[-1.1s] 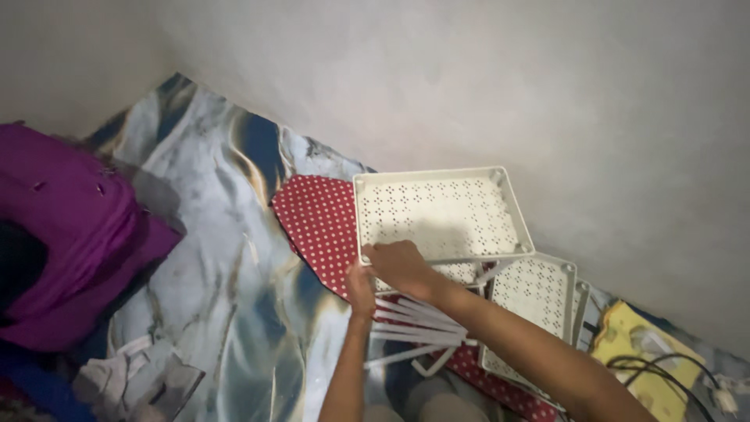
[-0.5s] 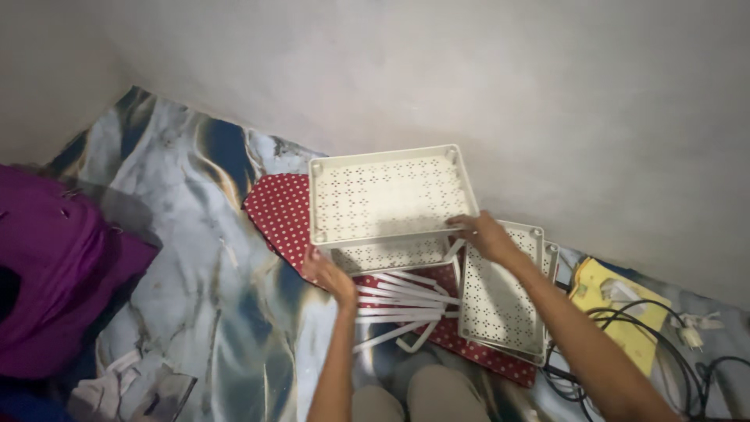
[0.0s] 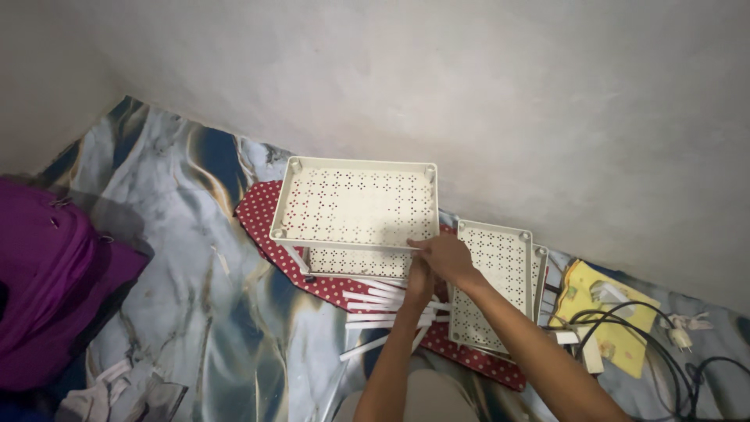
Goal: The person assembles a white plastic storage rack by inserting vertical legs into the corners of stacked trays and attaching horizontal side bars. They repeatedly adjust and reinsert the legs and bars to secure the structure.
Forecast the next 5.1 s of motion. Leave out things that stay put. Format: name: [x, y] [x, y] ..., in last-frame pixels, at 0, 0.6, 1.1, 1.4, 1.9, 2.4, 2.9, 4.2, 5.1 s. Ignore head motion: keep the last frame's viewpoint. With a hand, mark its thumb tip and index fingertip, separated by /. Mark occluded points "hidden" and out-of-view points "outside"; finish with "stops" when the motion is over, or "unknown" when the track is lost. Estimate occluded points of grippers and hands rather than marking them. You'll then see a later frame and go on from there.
white plastic two-tier storage rack: [357, 216] [360, 213] [359, 213] [354, 218] [351, 212] [344, 210] [342, 213] [346, 194] [362, 209]
left hand: [416, 249]/[439, 240] [444, 258]/[438, 240] [438, 254]/[441, 245] [437, 265]/[439, 252] [418, 257]/[369, 252] [371, 256]/[332, 245] [432, 205]/[424, 203] [434, 192]/[426, 178] [278, 211]/[253, 188]
right hand: [415, 248]/[409, 240] [419, 250]/[411, 241] [423, 248]/[417, 252] [421, 267]/[421, 272] [426, 196]/[430, 178] [430, 206]/[428, 197] [413, 230]/[415, 202] [413, 207]/[416, 203] [431, 208]/[426, 209]

